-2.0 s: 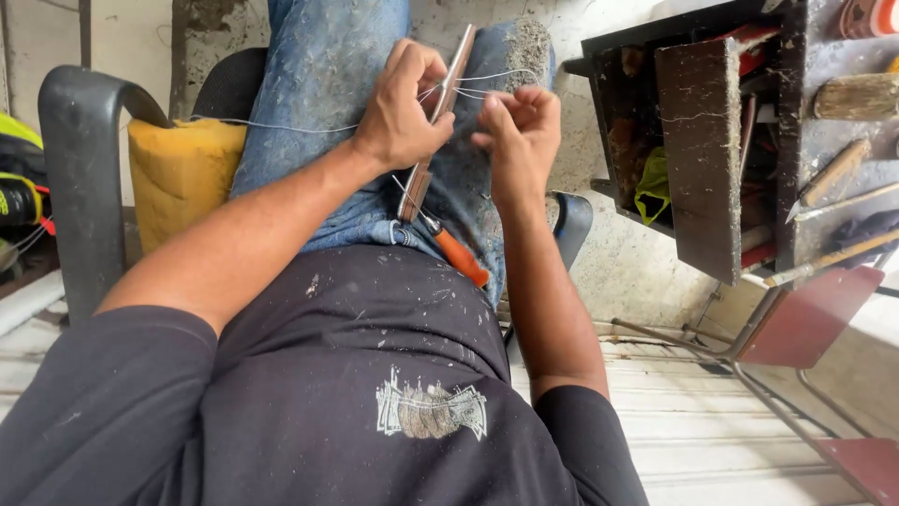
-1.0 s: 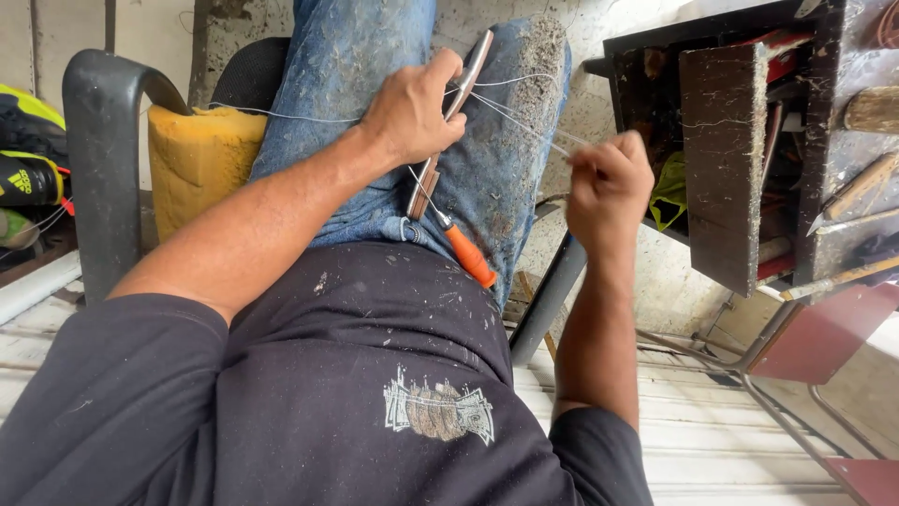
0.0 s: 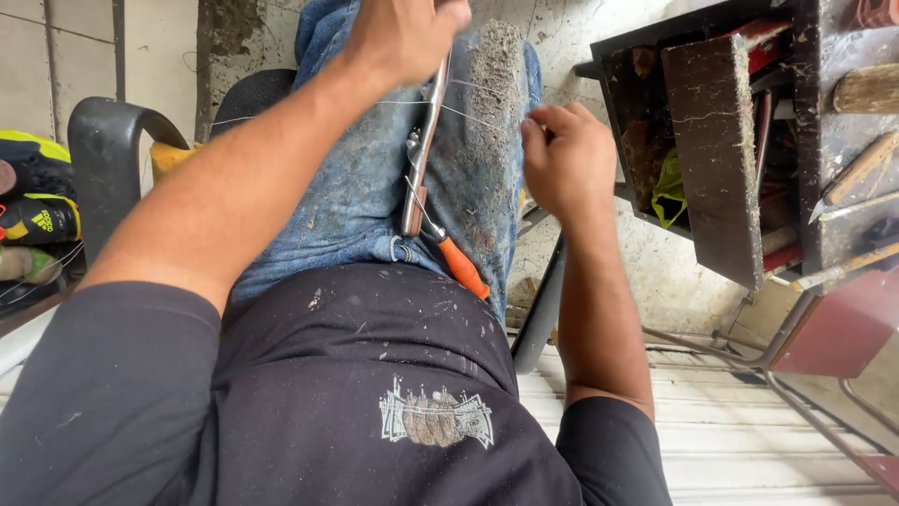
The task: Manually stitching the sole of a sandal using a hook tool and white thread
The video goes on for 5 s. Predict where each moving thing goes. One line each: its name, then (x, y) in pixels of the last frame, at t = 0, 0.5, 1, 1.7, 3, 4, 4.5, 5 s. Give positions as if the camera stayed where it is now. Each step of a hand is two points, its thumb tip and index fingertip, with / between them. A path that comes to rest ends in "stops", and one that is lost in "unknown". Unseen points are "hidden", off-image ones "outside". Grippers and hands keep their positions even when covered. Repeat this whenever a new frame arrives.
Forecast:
silver studded sandal with brown sole: (430, 129) (430, 129) (430, 129) (430, 129) (423, 146) (448, 130) (447, 131) (455, 139)
orange-handled hook tool: (454, 257) (454, 257) (454, 257) (454, 257) (454, 257) (485, 196) (479, 194) (512, 202)
white thread: (475, 118) (463, 110) (479, 117) (387, 92) (400, 122) (373, 49) stops
left hand: (462, 13)/(443, 32) (505, 2)/(486, 18) (425, 121)/(402, 144) (285, 105)/(249, 24) (359, 142)/(354, 165) (449, 138)/(461, 66) (447, 142)/(459, 67) (451, 143)/(482, 89)
right hand: (527, 119)/(530, 110) (485, 74)/(497, 88) (520, 130)/(517, 142) (502, 121)/(498, 140) (424, 140)/(458, 104) (486, 217)/(489, 188) (484, 208)/(483, 183) (518, 212)/(512, 182)

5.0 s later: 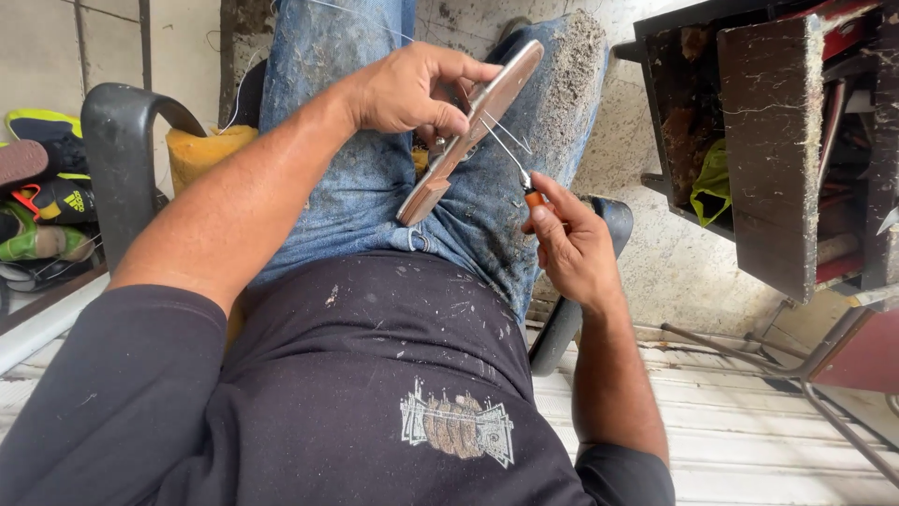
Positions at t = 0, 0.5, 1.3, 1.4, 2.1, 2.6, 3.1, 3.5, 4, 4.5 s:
silver studded sandal with brown sole: (471, 131) (476, 121) (473, 105) (474, 104) (476, 108) (474, 102) (475, 112) (478, 125) (472, 137) (471, 136)
orange-handled hook tool: (532, 198) (550, 183) (543, 161) (543, 163) (540, 166) (542, 156) (532, 151) hidden hidden hidden
white thread: (507, 132) (507, 132) (507, 132) (507, 132) (507, 132) (507, 132) (507, 132) (441, 61) (382, 126) (460, 141)
left hand: (466, 134)/(502, 74) (469, 144)/(516, 72) (466, 133)/(513, 72) (466, 135)/(512, 72) (466, 137)/(514, 68) (465, 135)/(511, 64) (477, 147)/(510, 57) (444, 122)/(450, 32) (335, 42)/(330, 60) (471, 129)/(465, 122)
right hand: (538, 211)/(533, 177) (552, 202)/(544, 172) (545, 183)/(537, 153) (545, 185)/(537, 155) (541, 178)/(531, 155) (539, 176)/(530, 142) (507, 171)/(521, 123) (505, 138)/(511, 140) (503, 135)/(503, 133) (498, 133)/(498, 134)

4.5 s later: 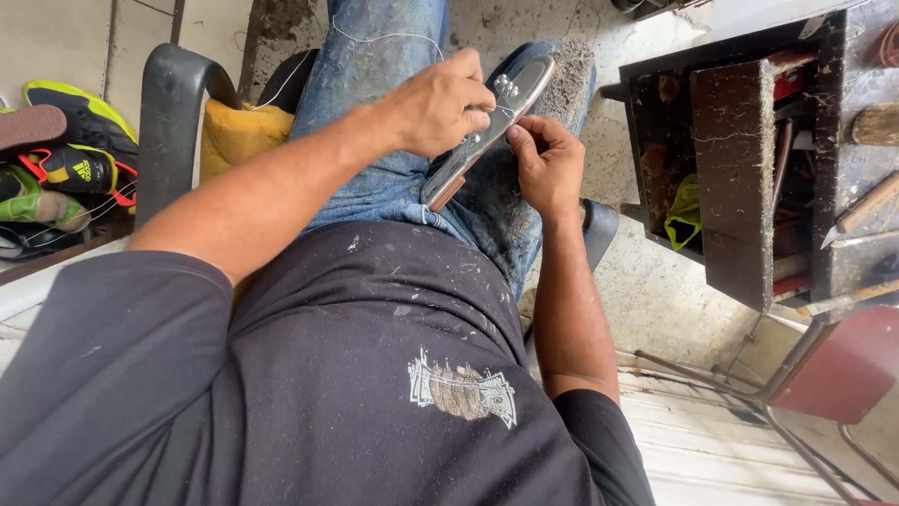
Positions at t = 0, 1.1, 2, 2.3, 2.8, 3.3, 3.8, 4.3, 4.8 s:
silver studded sandal with brown sole: (492, 128) (482, 98) (475, 87) (469, 85) (474, 87) (475, 89) (490, 89) (473, 81) (473, 90)
white thread: (500, 108) (502, 96) (496, 85) (519, 118) (510, 101) (508, 105) (514, 136) (476, 72) (501, 130)
left hand: (493, 122)/(487, 117) (472, 107)/(456, 94) (464, 120)/(466, 92) (466, 122)/(472, 76) (462, 125)/(476, 81) (467, 127)/(480, 83) (474, 123)/(489, 77) (451, 122)/(447, 53) (507, 105)/(495, 82)
right hand: (513, 130)/(513, 131) (502, 128)/(547, 160) (496, 97)/(515, 102) (558, 135)/(582, 141) (560, 112)/(583, 110) (552, 120)/(581, 105) (524, 183)/(537, 173) (478, 93)/(494, 82) (526, 107)/(526, 124)

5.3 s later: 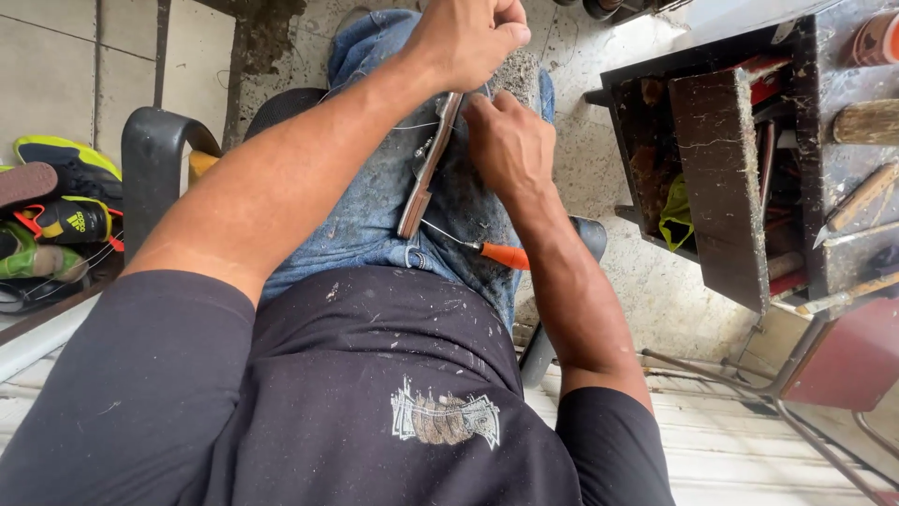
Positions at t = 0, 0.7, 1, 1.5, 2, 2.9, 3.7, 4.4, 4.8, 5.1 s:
silver studded sandal with brown sole: (434, 152) (434, 152) (434, 152) (434, 152) (431, 151) (431, 157) (484, 116) (462, 127) (462, 131) (463, 118)
white thread: (414, 126) (461, 123) (482, 138) (372, 118) (435, 127) (405, 161) (457, 136) stops
wooden-handled knife: (855, 201) (855, 201) (855, 201) (855, 201) (855, 201) (855, 201) (855, 201) (846, 199) (812, 253) (621, 260)
left hand: (522, 34)/(510, 46) (520, 31)/(488, 45) (436, 151)/(398, 158) (36, 57)/(82, 113) (426, 138)/(402, 136) (375, 157)/(370, 191) (448, 127)/(473, 77) (367, 132)/(372, 126) (419, 168)/(429, 124) (458, 125)/(465, 95)
right hand: (471, 111)/(481, 111) (480, 128)/(489, 132) (518, 154)/(517, 164) (499, 169)/(501, 184) (453, 133)/(486, 131) (422, 148)/(458, 146) (475, 289)/(474, 262) (840, 192)/(847, 210) (833, 271)/(815, 292) (604, 253)/(622, 234)

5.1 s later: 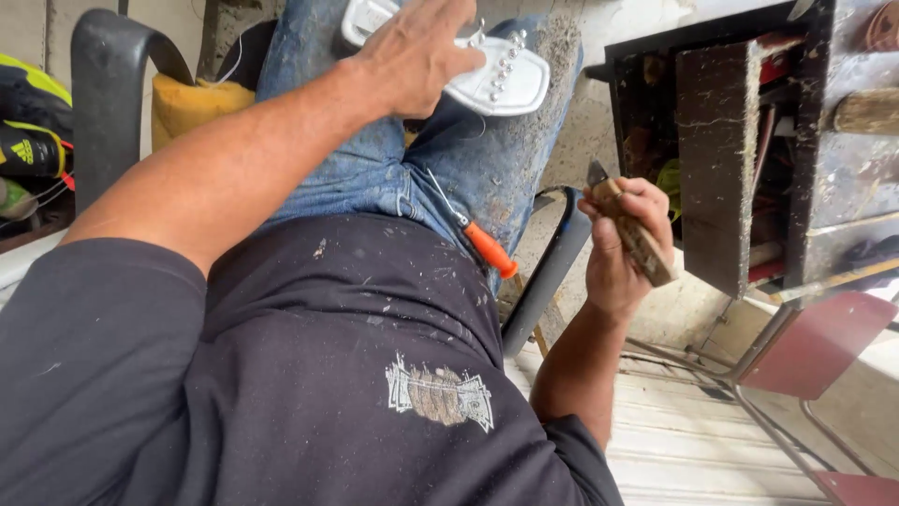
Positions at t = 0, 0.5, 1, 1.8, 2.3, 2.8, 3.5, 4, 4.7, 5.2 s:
silver studded sandal with brown sole: (471, 63) (457, 70) (459, 74) (451, 71) (458, 109) (460, 109) (487, 112) (487, 117) (454, 117) (454, 109)
white thread: (232, 63) outside outside outside (358, 73) (233, 82) (392, 41) (400, 44) (436, 61) (399, 35)
wooden-handled knife: (628, 225) (611, 189) (521, 115) (553, 76) (553, 98) (567, 112) (482, 177) (480, 173) (598, 214) (816, 208)
left hand: (462, 74)/(473, 41) (440, 75)/(454, 17) (488, 20)/(475, 34) (470, 25)/outside (446, 145)/(446, 136) (451, 125)/(473, 102) (456, 143)/(451, 134) (463, 137)/(466, 140) (427, 68)/(421, 36) (407, 177)/(458, 82)
right hand: (607, 219)/(628, 200) (576, 244)/(622, 165) (514, 137)/(523, 115) (544, 109)/(547, 81) (521, 108)/(536, 110) (541, 122)/(554, 120) (477, 210)/(492, 179) (478, 205)/(485, 176) (585, 227)/(586, 213) (795, 223)/(835, 217)

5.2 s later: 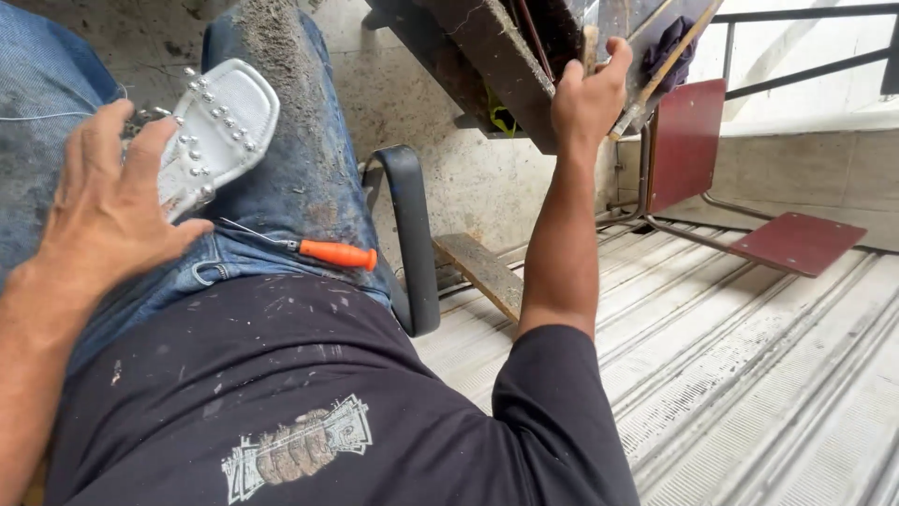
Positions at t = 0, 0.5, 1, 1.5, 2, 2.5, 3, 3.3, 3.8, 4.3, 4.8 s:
silver studded sandal with brown sole: (194, 148) (202, 149) (204, 147) (212, 134) (216, 134) (218, 137) (215, 131) (223, 131) (226, 135) stops
orange-handled hook tool: (317, 250) (317, 250) (303, 250) (331, 253) (288, 239) (263, 227) (262, 231) (259, 229) (253, 231) (251, 214) (226, 198)
left hand: (202, 240)/(165, 122) (189, 231)/(151, 135) (205, 237)/(146, 140) (199, 212)/(190, 155) (184, 149)/(200, 161) (184, 150)/(193, 151) (190, 154)/(183, 141) (197, 155)/(194, 145) (207, 153)/(199, 139) (216, 154)/(218, 136) (216, 152)/(220, 133)

